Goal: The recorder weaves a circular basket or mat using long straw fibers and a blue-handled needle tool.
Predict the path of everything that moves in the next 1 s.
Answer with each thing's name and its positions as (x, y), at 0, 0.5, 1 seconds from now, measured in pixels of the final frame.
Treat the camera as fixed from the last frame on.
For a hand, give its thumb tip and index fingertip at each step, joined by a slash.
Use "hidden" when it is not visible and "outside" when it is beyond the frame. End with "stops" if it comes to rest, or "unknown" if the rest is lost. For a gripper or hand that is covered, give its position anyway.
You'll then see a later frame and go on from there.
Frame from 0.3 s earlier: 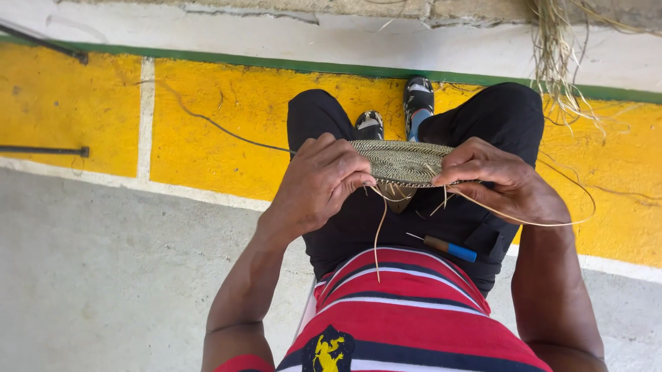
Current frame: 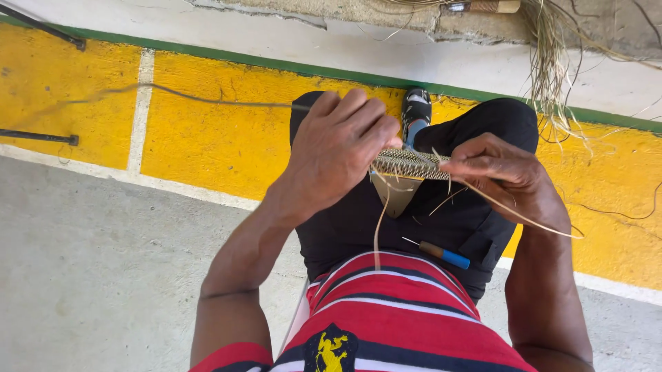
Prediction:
round woven straw basket with trailing fibers: (408, 163) (421, 139) (415, 132)
left hand: (395, 145)/(391, 129) (444, 107)/(445, 81) (449, 107)/(442, 96)
right hand: (457, 188)/(446, 171) (466, 126)/(477, 78) (461, 98)/(446, 96)

